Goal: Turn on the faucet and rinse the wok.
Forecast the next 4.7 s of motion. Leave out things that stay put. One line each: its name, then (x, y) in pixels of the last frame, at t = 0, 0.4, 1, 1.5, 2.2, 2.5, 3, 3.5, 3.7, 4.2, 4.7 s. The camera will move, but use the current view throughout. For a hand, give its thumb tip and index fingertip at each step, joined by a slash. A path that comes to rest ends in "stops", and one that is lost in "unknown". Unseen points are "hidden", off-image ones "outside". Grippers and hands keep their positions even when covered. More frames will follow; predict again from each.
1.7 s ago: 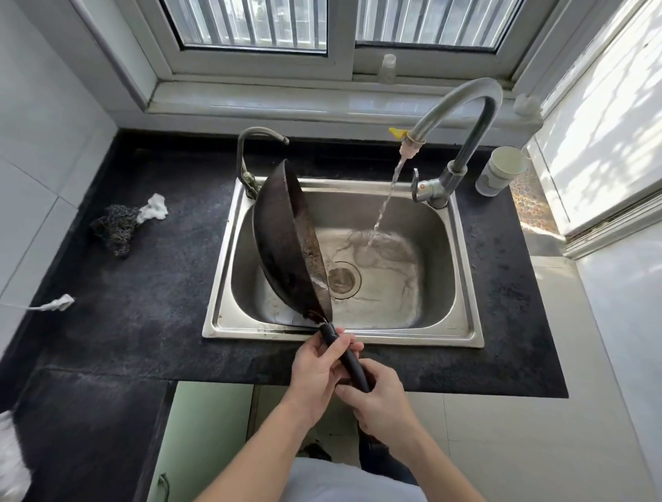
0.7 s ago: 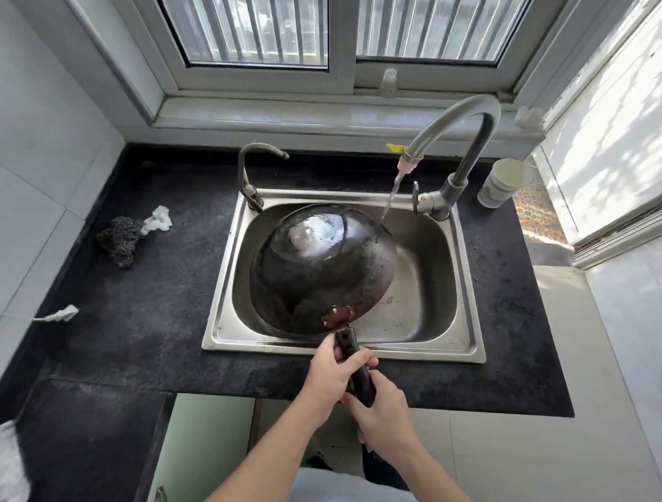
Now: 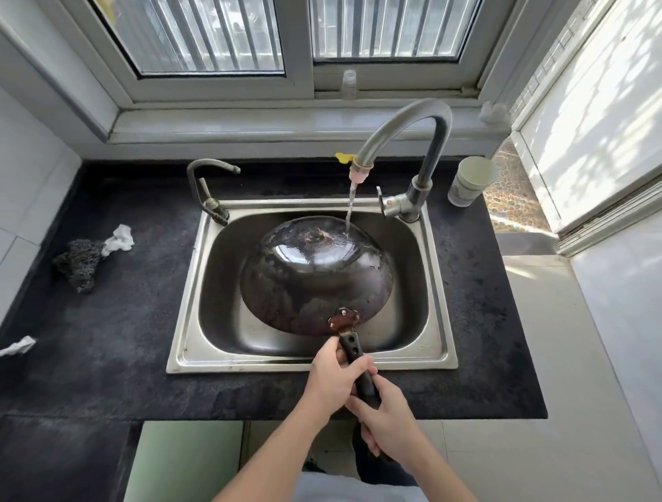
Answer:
dark wok with black handle: (317, 275) (329, 276) (344, 279) (346, 281) (385, 268) (376, 265) (318, 270) (305, 266) (310, 254) (305, 229) (300, 209)
left hand: (372, 358)/(362, 350) (383, 364)/(384, 358) (397, 376)/(392, 363) (392, 379)/(394, 376) (421, 375)/(415, 373) (413, 369)/(409, 366) (372, 368)/(377, 359) (354, 361)/(361, 350) (358, 349)/(365, 338) (363, 311)/(366, 303) (367, 287)/(370, 281)
right hand: (346, 398)/(351, 396) (358, 404)/(359, 400) (359, 401)/(365, 382) (362, 411)/(362, 413) (386, 403)/(387, 416) (379, 393)/(382, 408) (350, 394)/(354, 387) (347, 391)/(350, 367) (351, 376)/(357, 363) (354, 345)/(358, 322) (361, 316)/(367, 309)

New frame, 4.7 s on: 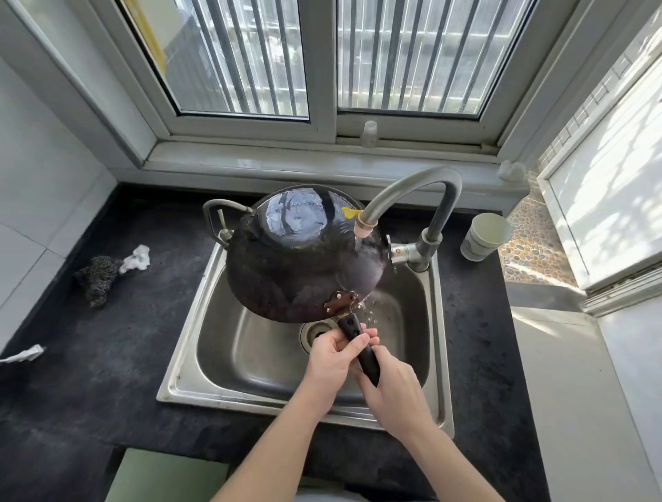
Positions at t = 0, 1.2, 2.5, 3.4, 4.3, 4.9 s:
dark wok with black handle: (305, 254) (327, 255) (355, 258) (308, 273) (294, 330) (293, 331)
left hand: (363, 341)/(367, 334) (380, 343)/(386, 335) (396, 351)/(404, 344) (368, 356)/(375, 348) (346, 430)/(353, 420) (334, 448)/(349, 440)
right hand: (354, 370)/(361, 363) (376, 373)/(380, 365) (388, 377)/(399, 375) (368, 385)/(373, 377) (334, 461)/(343, 428) outside

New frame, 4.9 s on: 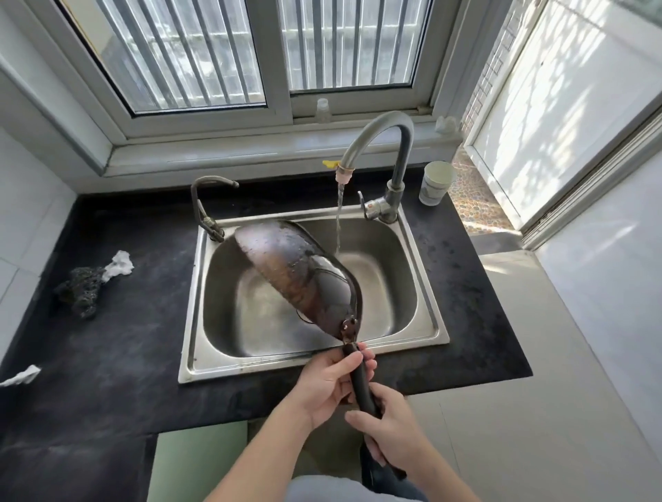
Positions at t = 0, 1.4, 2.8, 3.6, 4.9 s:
dark wok with black handle: (302, 275) (291, 281) (332, 277) (317, 281) (321, 278)
left hand: (361, 357)/(370, 351) (346, 357)/(351, 355) (360, 363)/(360, 371) (361, 374)/(364, 377) (369, 368)/(367, 375)
right hand: (346, 417)/(355, 412) (334, 386)/(337, 388) (340, 393)/(339, 406) (345, 405)/(345, 403) (350, 399)/(354, 410)

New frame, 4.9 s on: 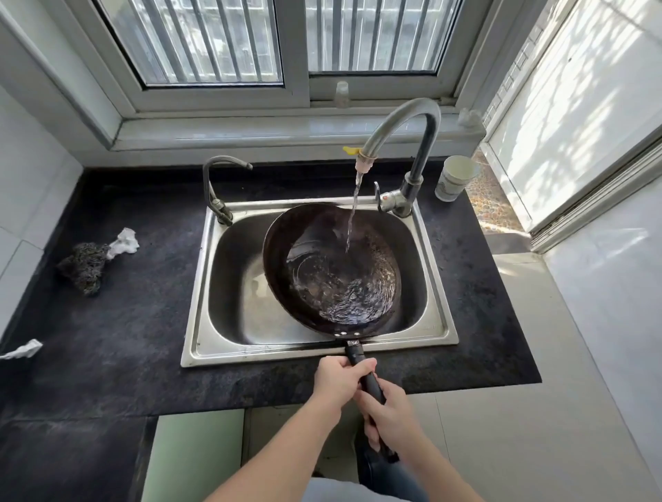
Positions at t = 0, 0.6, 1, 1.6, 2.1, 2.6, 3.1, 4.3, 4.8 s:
left hand: (376, 365)/(374, 371) (368, 371)/(374, 375) (372, 360)/(372, 368) (373, 373)/(372, 374) (362, 358)/(369, 365) (380, 381)/(371, 373) (375, 379)/(369, 374) (374, 370)/(370, 365) (376, 370)/(373, 366)
right hand: (355, 394)/(359, 406) (353, 402)/(352, 401) (351, 388)/(352, 397) (355, 403)/(354, 402) (348, 384)/(348, 387) (356, 401)/(358, 400) (399, 249)/(406, 268) (351, 422)/(376, 436) (354, 396)/(360, 384)

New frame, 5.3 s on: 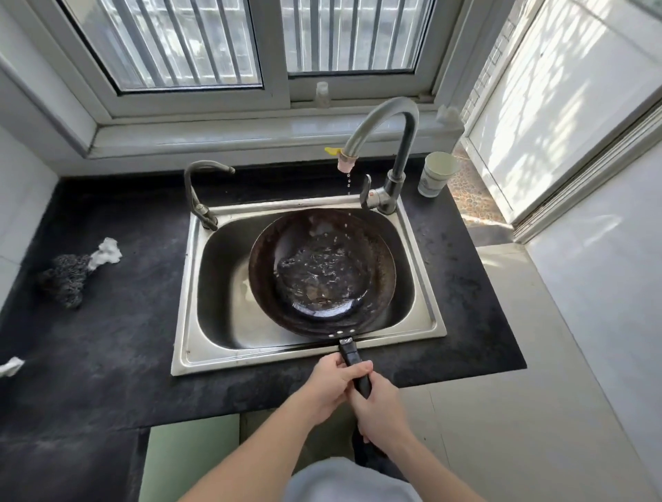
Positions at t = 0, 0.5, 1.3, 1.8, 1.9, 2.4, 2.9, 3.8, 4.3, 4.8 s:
dark wok with black handle: (323, 273) (298, 278) (281, 282) (281, 277) (281, 275) (282, 265) (288, 263) (295, 262) (283, 265) (263, 287)
left hand: (372, 366)/(367, 366) (351, 366)/(356, 360) (341, 365)/(344, 366) (341, 364)/(341, 358) (344, 366)/(342, 361) (346, 364)/(340, 361) (347, 361)/(342, 360) (346, 357)/(341, 358) (335, 361)/(333, 361) (325, 374)/(331, 375)
right hand: (349, 386)/(351, 388) (337, 399)/(341, 405) (335, 393)/(342, 388) (336, 405)/(338, 397) (337, 406)/(340, 398) (335, 405)/(338, 402) (339, 397)/(338, 399) (336, 392)/(342, 409) (336, 387)/(332, 403) (321, 416)/(327, 416)

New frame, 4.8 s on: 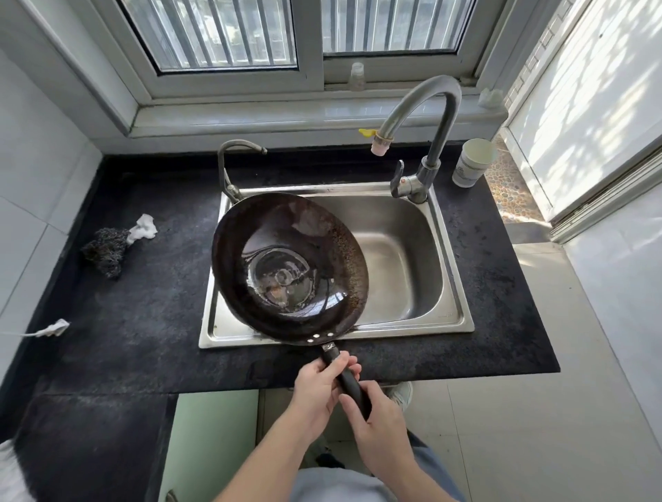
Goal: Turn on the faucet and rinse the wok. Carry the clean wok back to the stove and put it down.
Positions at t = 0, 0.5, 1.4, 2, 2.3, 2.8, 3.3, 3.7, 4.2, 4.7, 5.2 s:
dark wok with black handle: (290, 268) (298, 269) (306, 272) (278, 395) outside hidden hidden hidden hidden hidden hidden
left hand: (347, 358)/(352, 360) (339, 363)/(347, 361) (365, 376)/(362, 369) (420, 451)/(412, 441) outside outside unknown
right hand: (341, 399)/(348, 399) (322, 413)/(326, 413) (341, 424)/(351, 436) outside outside outside unknown

